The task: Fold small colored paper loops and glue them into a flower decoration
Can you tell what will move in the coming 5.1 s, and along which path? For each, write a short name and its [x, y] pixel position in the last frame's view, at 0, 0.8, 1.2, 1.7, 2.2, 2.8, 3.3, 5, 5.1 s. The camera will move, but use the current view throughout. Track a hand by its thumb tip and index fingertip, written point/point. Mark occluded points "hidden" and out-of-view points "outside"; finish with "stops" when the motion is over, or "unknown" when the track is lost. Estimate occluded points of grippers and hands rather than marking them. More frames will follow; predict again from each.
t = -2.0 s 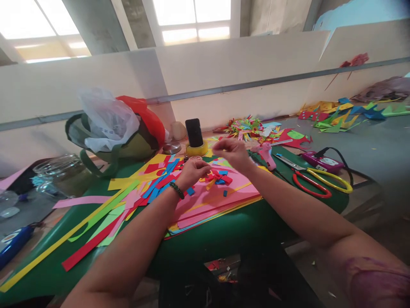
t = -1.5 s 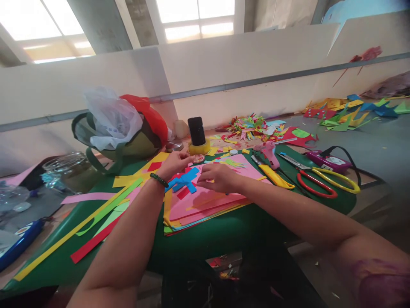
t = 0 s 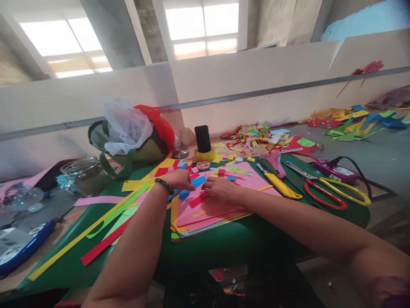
pink hot glue gun: [275, 161] [275, 161] [275, 161] [274, 159] [293, 143] [230, 190] [230, 191] [269, 157] [269, 158]
short red paper strip: [195, 202] [204, 194] [207, 179] [222, 181] [207, 202] [206, 202] [206, 202] [205, 167] [207, 167]
left hand: [192, 189]/[186, 190] [198, 200]/[199, 198] [215, 180]/[211, 183] [221, 188]/[215, 190] [211, 205]/[205, 199] [210, 205]/[205, 199] [210, 206]/[205, 199] [209, 168]/[203, 166] [210, 168]/[205, 167]
right hand: [204, 199]/[204, 199] [208, 198]/[203, 194] [210, 176]/[206, 168] [274, 167]/[290, 172] [279, 152]/[290, 159] [232, 199]/[250, 201] [232, 201]/[250, 202] [272, 165]/[283, 170] [268, 162]/[274, 166]

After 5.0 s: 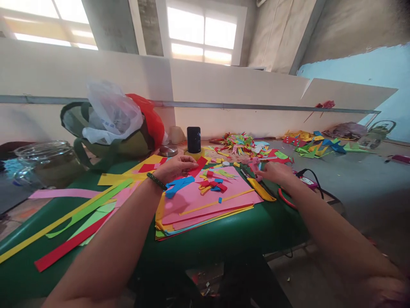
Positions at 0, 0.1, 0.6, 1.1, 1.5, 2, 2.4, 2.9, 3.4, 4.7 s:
short red paper strip: [199, 166] [200, 166] [203, 162] [207, 167] [207, 167] [196, 156] [189, 151] [199, 157] [198, 156] [209, 162]
left hand: [202, 168]/[195, 165] [202, 167]/[196, 166] [205, 161]/[198, 163] [204, 166]/[203, 170] [204, 167]/[203, 171] [200, 154]/[192, 157] [192, 152]/[184, 152] [202, 157]/[193, 157] [200, 156]/[192, 156] [210, 165]/[207, 165]
right hand: [255, 171]/[263, 176] [253, 168]/[257, 172] [211, 164]/[208, 166] [208, 163]/[211, 164] [211, 163]/[211, 166] [237, 157]/[234, 153] [227, 155]/[217, 149] [218, 160]/[216, 161] [208, 163]/[201, 158] [210, 159]/[214, 162]

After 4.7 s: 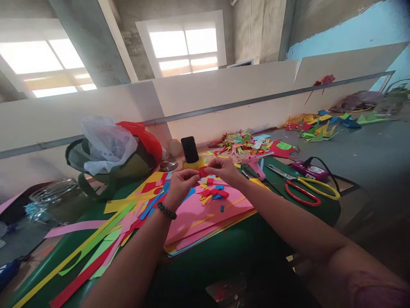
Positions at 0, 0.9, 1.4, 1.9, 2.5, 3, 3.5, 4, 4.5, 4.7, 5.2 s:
short red paper strip: [202, 173] [203, 174] [203, 175] [204, 178] [196, 174] [196, 175] [199, 176] [198, 174] [198, 174] [198, 174] [189, 172]
left hand: [203, 176]/[201, 176] [202, 177]/[202, 177] [202, 178]/[201, 179] [202, 177]/[202, 175] [195, 176]/[191, 175] [196, 176]/[191, 176] [198, 178]/[195, 178] [198, 178]/[195, 178] [195, 177]/[192, 177] [196, 178]/[194, 178] [188, 173]/[184, 173]
right hand: [202, 170]/[209, 171] [203, 174]/[209, 172] [203, 175]/[210, 167] [203, 176]/[206, 168] [206, 167]/[207, 165] [208, 167]/[208, 171] [201, 177]/[203, 179] [202, 176]/[203, 179] [201, 176]/[204, 179] [202, 176]/[203, 179] [206, 209]/[216, 210]

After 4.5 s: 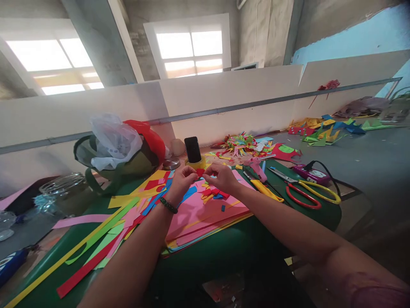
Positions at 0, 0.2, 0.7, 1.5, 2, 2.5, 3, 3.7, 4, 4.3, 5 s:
pink hot glue gun: [256, 168] [256, 168] [256, 168] [256, 168] [256, 168] [256, 168] [256, 168] [256, 168] [256, 168] [257, 163] [259, 151]
short red paper strip: [201, 173] [201, 173] [192, 170] [221, 156] [222, 188] [222, 188] [222, 188] [222, 188] hidden hidden hidden
short red paper strip: hidden hidden hidden hidden hidden [187, 188] [185, 182] [187, 181] [198, 171] [211, 187] [201, 211]
left hand: [198, 175]/[195, 175] [199, 177]/[196, 177] [191, 172]/[187, 172] [193, 175]/[192, 173] [188, 176]/[188, 176] [187, 199]/[182, 194] [188, 193]/[182, 191] [188, 186]/[185, 182] [201, 174]/[192, 173] [210, 189]/[205, 187] [202, 212]/[197, 210]
right hand: [203, 176]/[206, 178] [204, 176]/[205, 178] [208, 207]/[217, 209] [223, 167]/[220, 163] [224, 155]/[223, 160] [223, 162]/[218, 156] [220, 166]/[214, 162] [218, 169]/[212, 165] [206, 176]/[200, 172] [227, 174]/[242, 179] [253, 155]/[260, 161]

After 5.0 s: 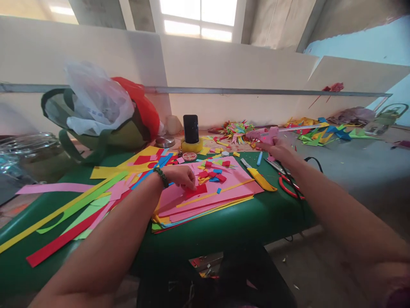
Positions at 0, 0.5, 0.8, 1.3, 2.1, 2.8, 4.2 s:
pink hot glue gun: [266, 137] [220, 180] [219, 181] [219, 180] [223, 176] hidden [255, 149]
short red paper strip: [195, 191] [194, 192] [195, 192] [194, 192] [194, 192] [193, 150] [203, 152]
left hand: [197, 192]/[191, 190] [195, 195]/[192, 188] [195, 196]/[190, 191] [194, 196]/[190, 191] [194, 197]/[190, 191] [196, 155]/[188, 155] [203, 156]/[202, 159]
right hand: [256, 142]/[260, 150] [216, 191]/[236, 193] [216, 191]/[237, 190] [214, 190]/[235, 190] [221, 186]/[239, 188] unknown

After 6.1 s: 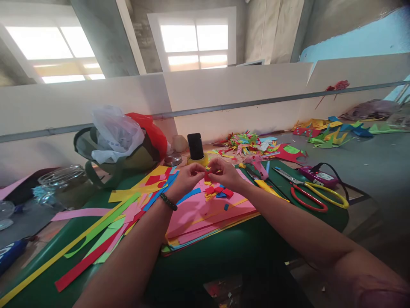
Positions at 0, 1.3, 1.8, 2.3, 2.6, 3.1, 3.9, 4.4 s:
pink hot glue gun: [258, 164] [258, 164] [258, 164] [258, 164] [258, 164] [255, 163] [226, 195] [222, 195]
short red paper strip: hidden hidden [181, 180] [208, 175] [206, 178] [205, 210] stops
short red paper strip: hidden hidden [177, 184] [189, 205] [189, 205] [189, 205] hidden hidden
left hand: [206, 172]/[204, 172] [173, 195]/[173, 190] [188, 173]/[185, 174] [205, 185]/[201, 185] [211, 176]/[207, 180] [211, 213]/[204, 209] [205, 215]/[202, 208] [205, 216]/[201, 209]
right hand: [207, 174]/[211, 168] [213, 169]/[215, 171] [210, 166]/[211, 169] [208, 167]/[214, 172] [207, 167]/[212, 172] [253, 170]/[263, 174] [226, 207]/[244, 205] [223, 205]/[239, 205]

